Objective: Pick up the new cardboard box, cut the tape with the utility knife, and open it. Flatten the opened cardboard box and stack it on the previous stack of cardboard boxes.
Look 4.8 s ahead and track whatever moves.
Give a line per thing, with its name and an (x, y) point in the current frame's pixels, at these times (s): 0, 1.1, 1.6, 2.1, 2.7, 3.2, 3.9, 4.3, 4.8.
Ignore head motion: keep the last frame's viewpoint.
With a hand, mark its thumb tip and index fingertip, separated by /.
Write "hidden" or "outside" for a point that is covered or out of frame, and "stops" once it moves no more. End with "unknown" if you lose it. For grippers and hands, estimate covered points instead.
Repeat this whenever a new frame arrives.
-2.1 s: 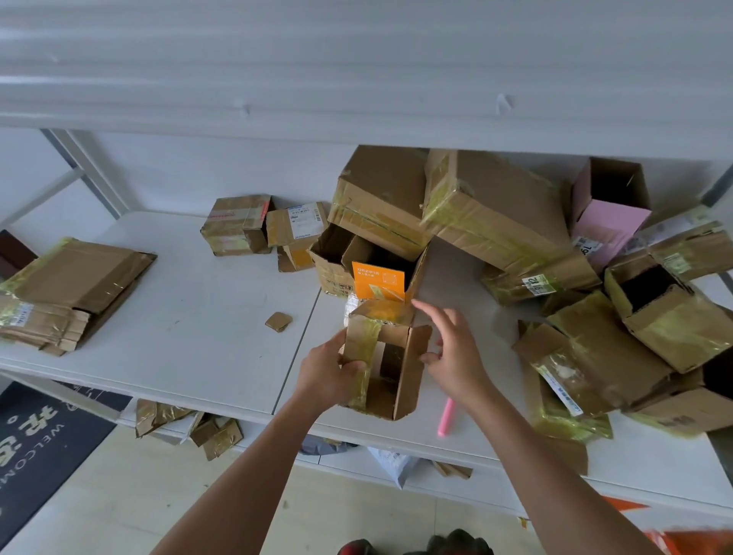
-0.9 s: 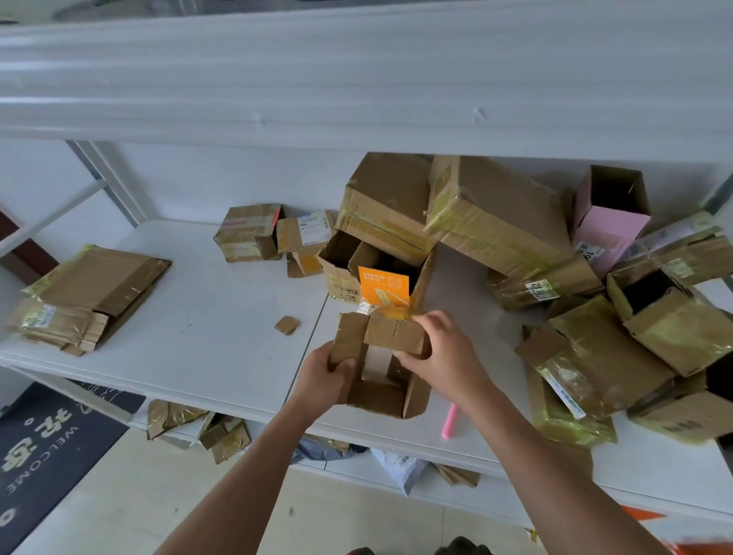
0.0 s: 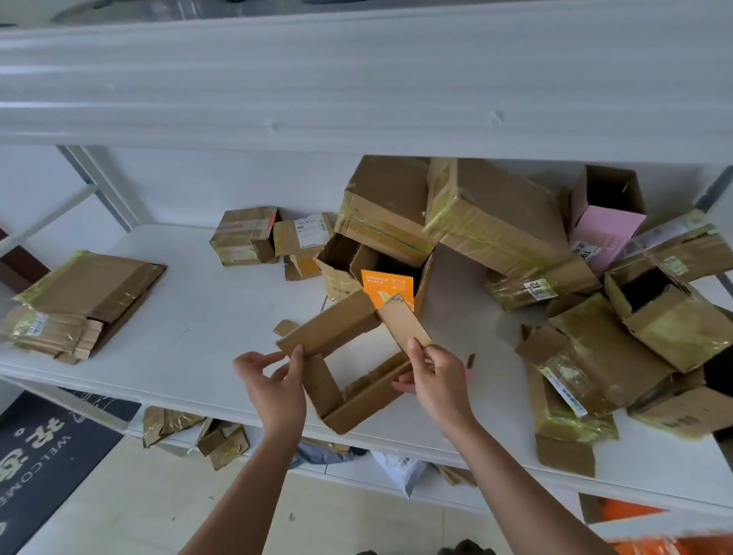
plain brown cardboard box with yellow tape: (353, 360) (338, 370) (374, 375) (357, 393) (334, 404) (331, 378) (333, 368) (307, 371) (307, 371)
left hand: (296, 347)/(272, 353) (306, 371)/(297, 345) (353, 407)/(369, 399) (319, 402)/(302, 385) (302, 411)/(301, 370) (300, 392)/(307, 360) (323, 405)/(326, 376) (244, 330)/(240, 321) (205, 267)/(191, 252)
right hand: (410, 343)/(407, 366) (380, 366)/(386, 339) (429, 407)/(417, 387) (416, 399)/(412, 398) (344, 421)/(366, 369) (340, 399)/(367, 353) (349, 387)/(365, 364) (271, 311)/(278, 303) (234, 253)/(250, 235)

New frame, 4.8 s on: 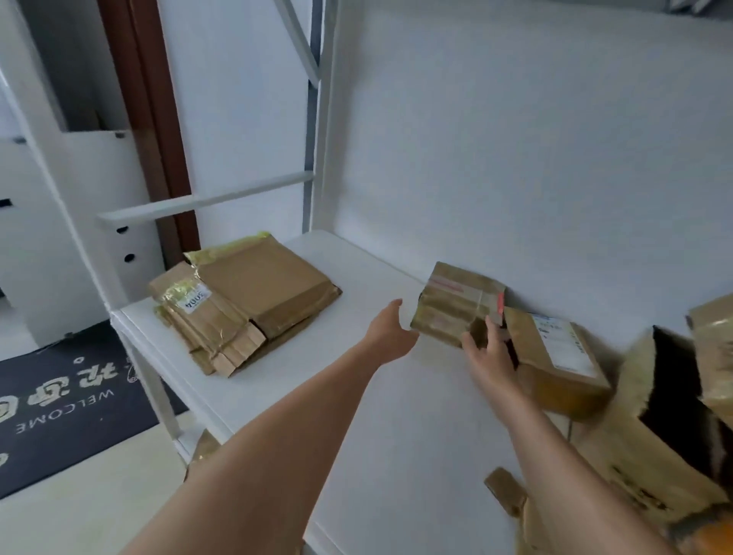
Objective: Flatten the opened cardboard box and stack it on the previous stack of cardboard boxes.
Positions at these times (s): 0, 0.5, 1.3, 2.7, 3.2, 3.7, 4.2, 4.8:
small cardboard box with red-printed tape and white label: (458, 304) (451, 313) (458, 393) outside outside outside outside outside
left hand: (416, 328)/(398, 297) (397, 336)/(415, 316) (410, 388)/(415, 350) outside outside outside outside outside
right hand: (466, 329)/(485, 312) (434, 336)/(463, 305) (475, 449)/(511, 412) outside outside outside outside outside

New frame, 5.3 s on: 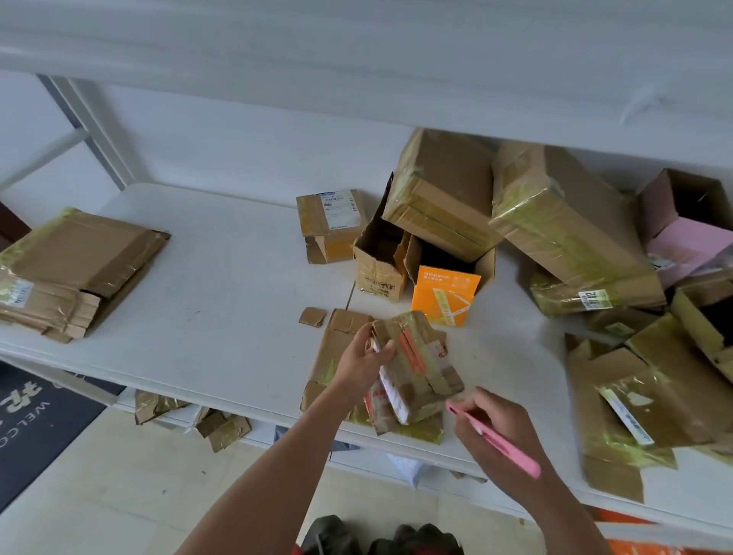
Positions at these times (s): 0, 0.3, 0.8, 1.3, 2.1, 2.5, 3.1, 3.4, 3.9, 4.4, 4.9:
small cardboard box with red-printed tape and white label: (412, 368) (418, 370) (428, 375) stops
pink utility knife: (493, 437) (556, 462) (574, 434) (558, 415) (567, 421) (563, 417) (558, 415) (529, 408) (520, 409) (517, 419) (507, 444)
left hand: (392, 343)/(381, 324) (402, 344)/(386, 334) (421, 356)/(382, 320) (413, 353)/(394, 337) (414, 351)/(393, 332) (416, 351)/(394, 333) (415, 352)/(394, 333) (415, 351)/(394, 333) (416, 350)/(396, 335) (417, 351)/(403, 336) (415, 350)/(409, 336)
right hand: (450, 414)/(456, 425) (508, 425)/(520, 431) (532, 394)/(544, 415) (533, 390)/(525, 382) (541, 391)/(540, 390) (546, 401)/(532, 387) (536, 392)/(524, 383) (501, 379)/(501, 379) (500, 378)/(501, 380) (500, 382)/(501, 393) (491, 406)/(489, 413)

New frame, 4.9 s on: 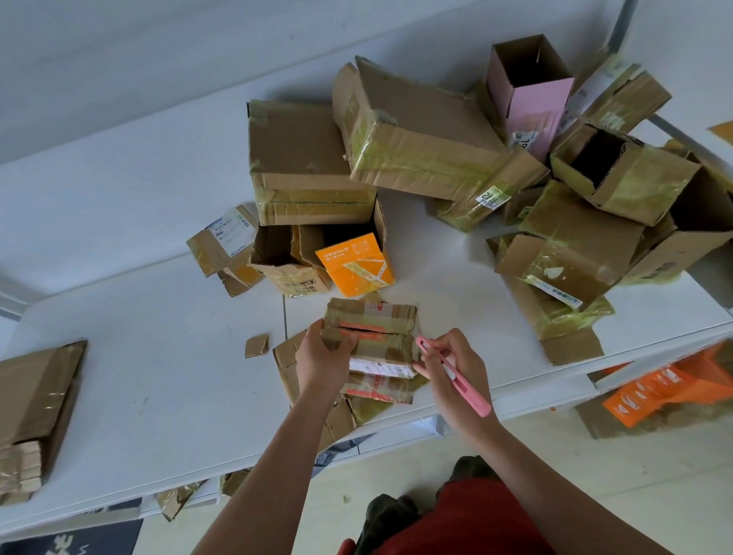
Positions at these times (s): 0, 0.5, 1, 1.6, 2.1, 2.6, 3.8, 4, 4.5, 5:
small cardboard box with red-printed tape and white label: (371, 347) (372, 347) (373, 346) (373, 346) (355, 346) (369, 351) stops
pink utility knife: (454, 375) (464, 382) (460, 384) (468, 384) (439, 332) (440, 339) (438, 347) (438, 346) (439, 343) (451, 357)
left hand: (348, 331)/(338, 321) (346, 329)/(335, 319) (348, 330)/(336, 319) (347, 329)/(333, 318) (328, 324)/(310, 302) (358, 345)/(355, 319) (388, 372)/(360, 308) stops
right hand: (429, 348)/(430, 355) (435, 357)/(439, 366) (435, 362)/(437, 367) (433, 363)/(440, 370) (417, 307)/(418, 313) (421, 313)/(423, 319) (413, 329)/(414, 335) (413, 326)/(414, 333) (412, 325)/(412, 331) (421, 341)/(423, 348)

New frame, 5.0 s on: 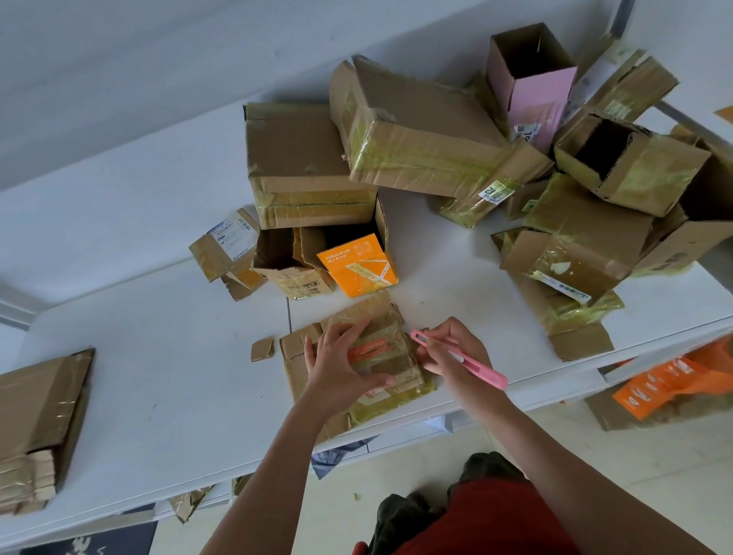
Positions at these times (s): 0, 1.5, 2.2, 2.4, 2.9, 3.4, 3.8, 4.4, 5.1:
small cardboard box with red-printed tape and white label: (374, 357) (378, 358) (377, 358) (378, 358) (377, 349) (356, 345) (337, 349) (327, 360) (346, 361)
pink utility knife: (458, 357) (469, 359) (473, 365) (482, 378) (475, 353) (381, 349) stops
left hand: (398, 372)/(366, 310) (397, 371)/(365, 309) (398, 371)/(367, 309) (398, 370)/(367, 308) (402, 356)/(364, 297) (367, 347)/(331, 301) (320, 341)/(312, 341) (312, 356)/(314, 356) (311, 359)/(310, 375)
right hand: (427, 342)/(429, 348) (429, 348)/(431, 352) (429, 347)/(431, 352) (437, 361)/(441, 366) (462, 346)/(465, 328) (369, 348)/(366, 308) (345, 332)/(352, 293) (320, 353)/(334, 299) (367, 342)/(337, 306)

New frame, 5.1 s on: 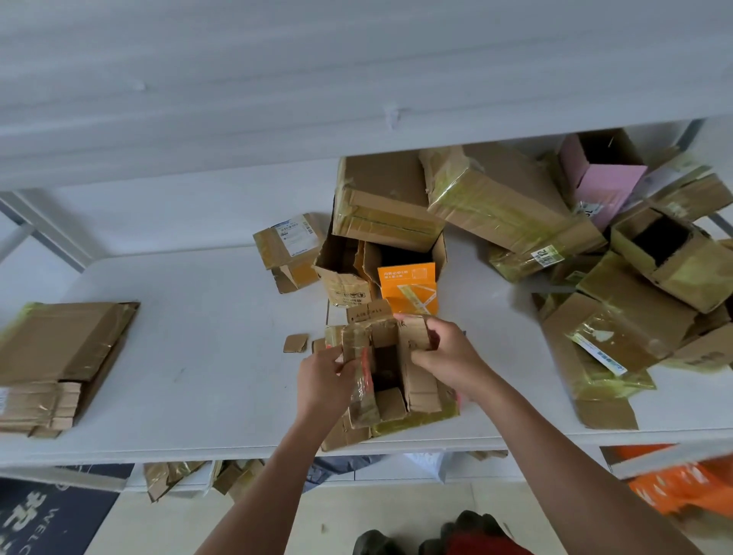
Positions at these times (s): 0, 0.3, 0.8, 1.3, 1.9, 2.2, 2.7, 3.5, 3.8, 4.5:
small cardboard box with red-printed tape and white label: (387, 368) (390, 372) (384, 369) (377, 372) (376, 375) (389, 372) (362, 358) (358, 366) (360, 389) (376, 384)
left hand: (353, 359)/(350, 373) (361, 360)/(359, 357) (379, 360)/(355, 362) (340, 379)/(351, 380) (351, 358)/(348, 360) (362, 351)/(357, 354) (340, 333)/(296, 300) (279, 373)/(305, 374) (306, 404)/(312, 411) (338, 407)/(335, 418)
right hand: (411, 356)/(393, 316) (427, 364)/(424, 309) (399, 348)/(406, 319) (406, 352)/(412, 317) (392, 345)/(410, 327) (386, 357)/(416, 317) (416, 340)/(406, 350) (402, 386)/(397, 395) (385, 435)/(383, 416) (422, 366)/(408, 342)

